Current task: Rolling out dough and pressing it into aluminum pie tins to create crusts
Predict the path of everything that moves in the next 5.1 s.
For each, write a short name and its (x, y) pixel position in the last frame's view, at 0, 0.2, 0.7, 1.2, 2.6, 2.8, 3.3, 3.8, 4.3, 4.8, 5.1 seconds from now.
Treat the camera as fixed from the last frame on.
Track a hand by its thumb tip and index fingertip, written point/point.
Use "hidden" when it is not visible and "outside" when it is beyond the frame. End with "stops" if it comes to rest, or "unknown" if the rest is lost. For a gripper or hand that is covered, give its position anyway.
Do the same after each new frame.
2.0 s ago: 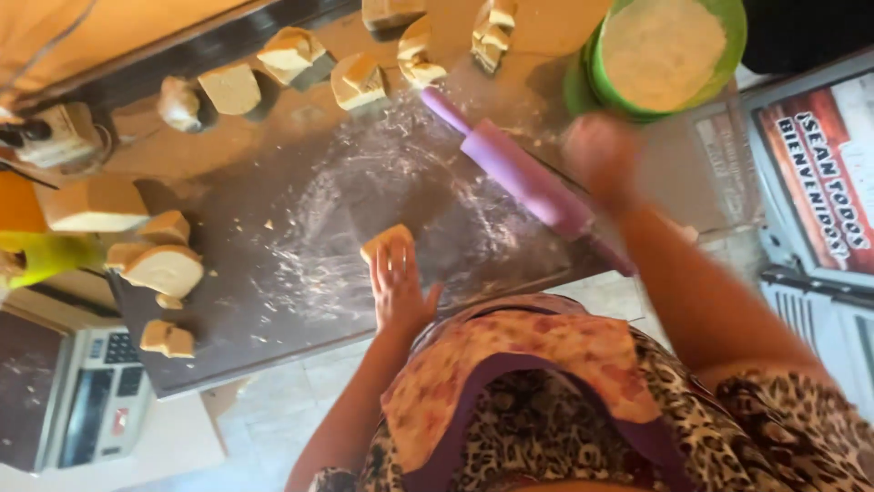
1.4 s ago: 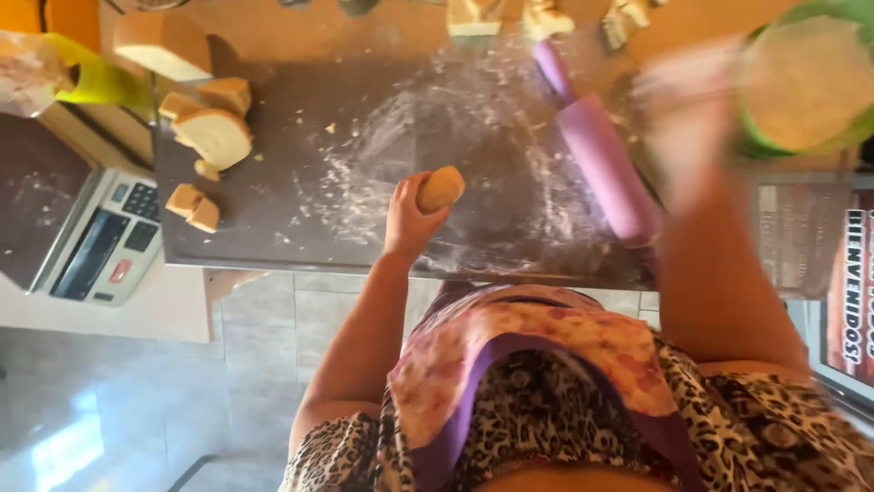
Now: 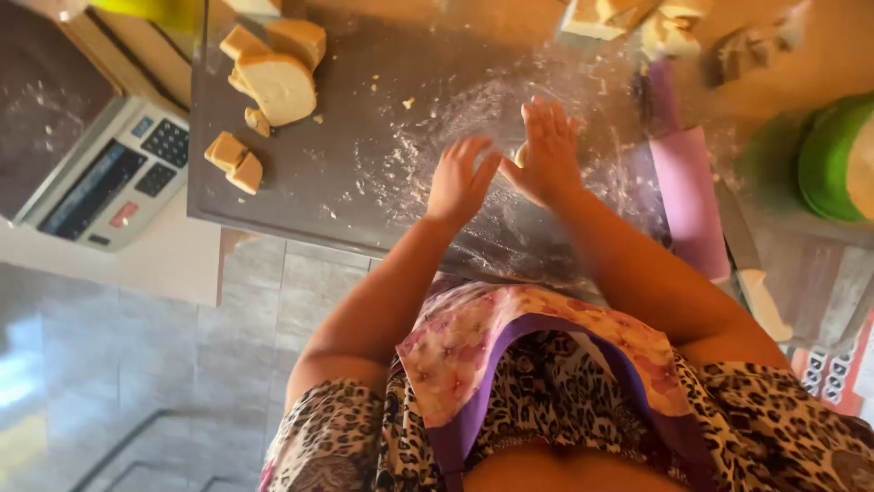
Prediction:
piece of pale yellow dough: (535, 157) (547, 169) (542, 144) (558, 189) (571, 106) (575, 150) (572, 96) (563, 172) (535, 170) (676, 174) (579, 162)
left hand: (502, 157)/(495, 147) (579, 138)/(547, 105) (561, 162)/(554, 129) (560, 210)/(553, 190) (602, 77)/(559, 11) (595, 204)/(565, 126) (597, 70)/outside (552, 211)/(541, 155) (519, 165)/(521, 129) (595, 167)/(592, 108) (534, 260)/(543, 201)
right hand: (509, 154)/(531, 109) (597, 167)/(612, 139) (594, 229)/(625, 194) (591, 229)/(622, 196) (598, 228)/(625, 195) (595, 228)/(625, 193) (599, 228)/(628, 191) (596, 168)/(603, 143) (517, 192)/(524, 142) (712, 163)/(671, 143) (557, 181)/(567, 141)

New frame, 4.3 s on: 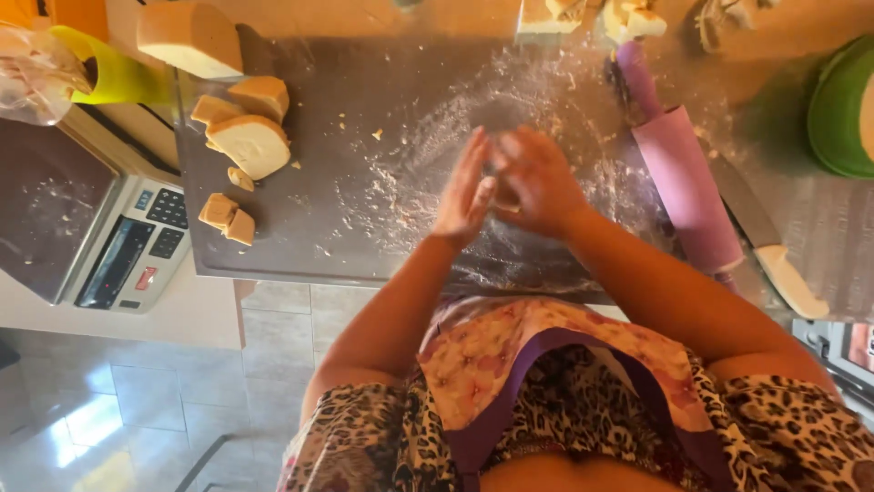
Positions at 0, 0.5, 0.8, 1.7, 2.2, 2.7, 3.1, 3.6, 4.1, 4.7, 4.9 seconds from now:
piece of pale yellow dough: (503, 189) (648, 173) (548, 172) (534, 166) (546, 178) (559, 190) (547, 206) (547, 206) (547, 201) (568, 206) (568, 206)
purple rolling pin: (687, 191) (687, 191) (687, 191) (687, 191) (687, 191) (672, 205) (549, 221) (553, 197) (635, 148) (564, 219) (573, 179)
left hand: (491, 182)/(488, 144) (577, 165)/(564, 106) (526, 270)/(527, 209) (565, 161)/(557, 131) (575, 170)/(573, 119) (555, 217)/(543, 137) (462, 192)/(466, 182) (466, 172)/(464, 168) (552, 205)/(508, 157) (476, 202)/(471, 194) (481, 161)/(476, 161)
right hand: (495, 207)/(494, 157) (690, 152)/(644, 135) (535, 189)/(539, 148) (593, 145)/(592, 113) (707, 281)/(734, 280) (715, 287)/(713, 283) (648, 249)/(650, 241) (649, 209)/(663, 214) (712, 234)/(716, 228) (660, 246)/(664, 239) (668, 204)/(674, 204)

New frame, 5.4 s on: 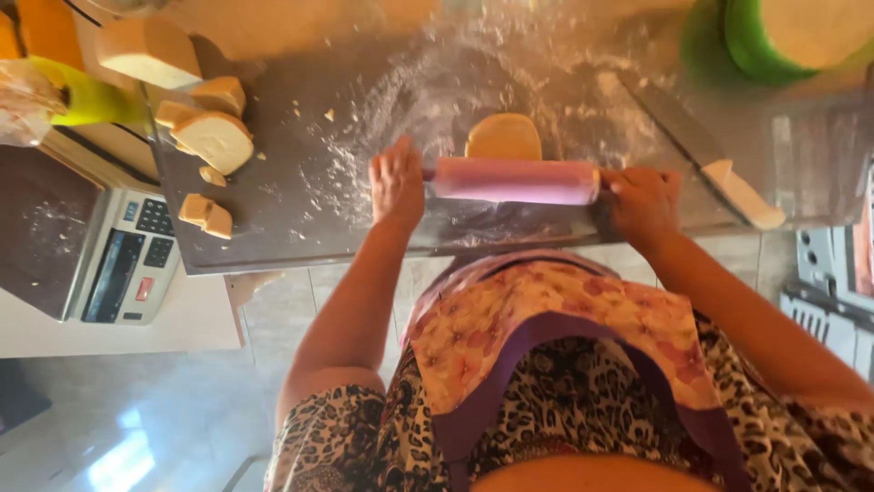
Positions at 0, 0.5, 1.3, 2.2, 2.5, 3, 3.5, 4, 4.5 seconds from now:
piece of pale yellow dough: (503, 150) (515, 157) (509, 160) (515, 172) (501, 151) (510, 158) stops
purple rolling pin: (515, 180) (597, 116) (523, 183) (575, 138) (643, 110) (535, 173) (522, 155) (517, 144) (539, 176)
left hand: (418, 164)/(416, 150) (514, 200)/(506, 112) (432, 195)/(436, 152) (477, 203)/(490, 168) (503, 199)/(506, 175) (439, 162)/(432, 117) (427, 148)/(428, 145) (424, 149)/(421, 152) (429, 193)/(428, 190)
right hand: (608, 187)/(610, 187) (671, 183)/(671, 179) (612, 174)/(619, 174) (660, 183)/(658, 166) (710, 185)/(711, 193) (619, 199)/(622, 188) (618, 161)/(618, 163) (612, 142)/(610, 142) (629, 188)/(633, 189)

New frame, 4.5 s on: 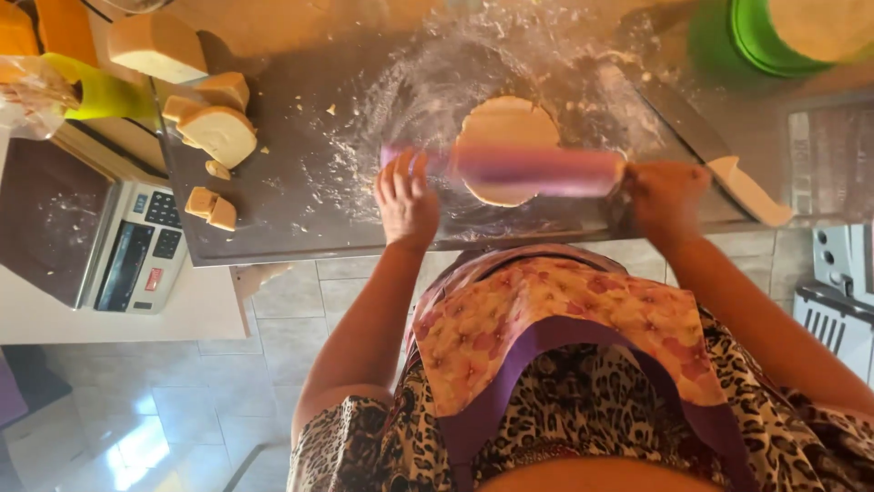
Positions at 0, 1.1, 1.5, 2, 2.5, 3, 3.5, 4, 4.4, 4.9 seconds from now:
piece of pale yellow dough: (507, 150) (507, 150) (507, 150) (507, 150) (513, 159) (537, 184) outside outside outside outside
purple rolling pin: (538, 168) (526, 172) (517, 114) (559, 169) (650, 128) (652, 140) (652, 140) hidden hidden hidden
left hand: (426, 184)/(425, 181) (423, 167)/(424, 124) (414, 119)/(419, 105) (430, 173)/(411, 129) (495, 142)/(488, 128) (546, 222)/(512, 198) outside outside outside outside
right hand: (629, 180)/(633, 181) (609, 187)/(615, 181) (608, 114)/(615, 114) (639, 205)/(640, 195) (667, 199)/(681, 184) (605, 132)/(529, 136) (396, 400)/(369, 395) outside outside outside

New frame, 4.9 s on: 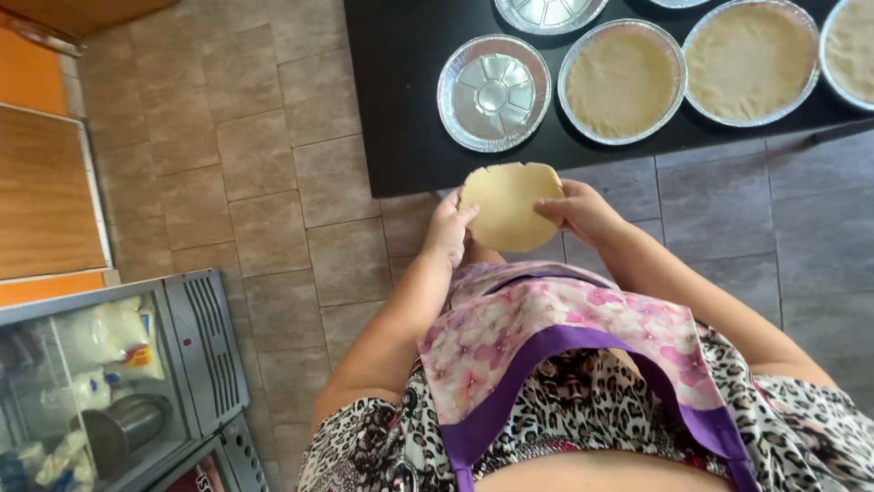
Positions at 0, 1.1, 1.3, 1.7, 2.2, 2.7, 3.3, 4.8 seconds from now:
piece of pale yellow dough: (511, 206) (473, 113) (471, 111) (468, 95) (471, 94) (470, 99) (470, 91) (481, 93)
round aluminum pie tin: (494, 93) (473, 112) (471, 111) (469, 87) (469, 86) (469, 92) (469, 83) (480, 85)
left hand: (480, 200)/(475, 178) (514, 144)/(507, 99) (511, 138)/(505, 97) (478, 110)/(471, 78) (485, 123)/(470, 82) (486, 125)/(476, 86) (487, 122)/(473, 80) (494, 116)/(470, 81)
right hand: (528, 202)/(532, 190) (528, 126)/(533, 138) (526, 114)/(533, 119) (501, 87)/(498, 78) (451, 130)/(467, 76) (458, 131)/(467, 80) (465, 137)/(472, 79) (471, 126)/(478, 79)

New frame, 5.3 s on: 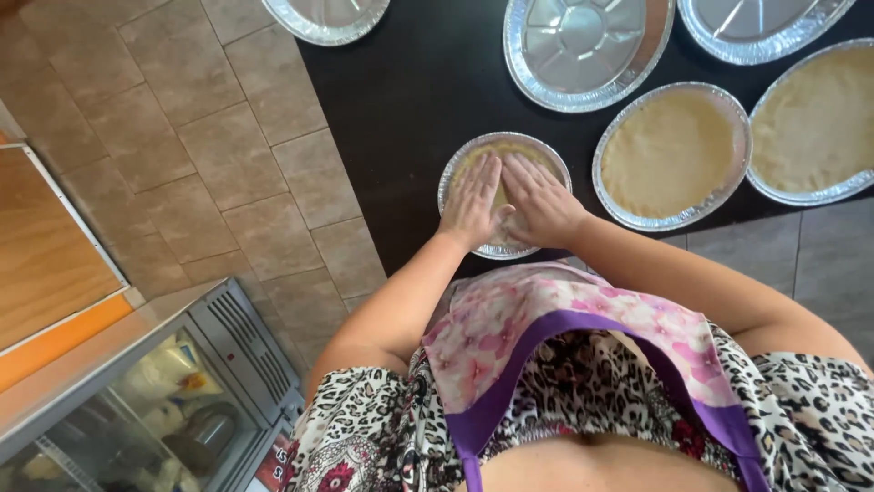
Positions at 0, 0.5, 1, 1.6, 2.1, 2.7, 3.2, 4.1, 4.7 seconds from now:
piece of pale yellow dough: (504, 193) (500, 190) (499, 187) (515, 176) (512, 175) (508, 175) (508, 179) (508, 176) (508, 171)
round aluminum pie tin: (504, 195) (502, 191) (499, 188) (515, 176) (512, 175) (508, 175) (508, 180) (508, 176) (508, 172)
left hand: (515, 207)/(495, 158) (504, 200)/(483, 151) (514, 204)/(507, 155) (513, 203)/(510, 151) (531, 203)/(520, 143) (519, 192)/(515, 133) (530, 208)/(510, 151) (526, 190)/(515, 131) (536, 191)/(530, 135)
right hand: (503, 231)/(501, 166) (491, 219)/(491, 153) (507, 213)/(507, 169) (496, 235)/(509, 163) (512, 215)/(526, 148) (497, 209)/(511, 137) (500, 220)/(503, 161) (511, 208)/(517, 136) (586, 141)/(588, 126)

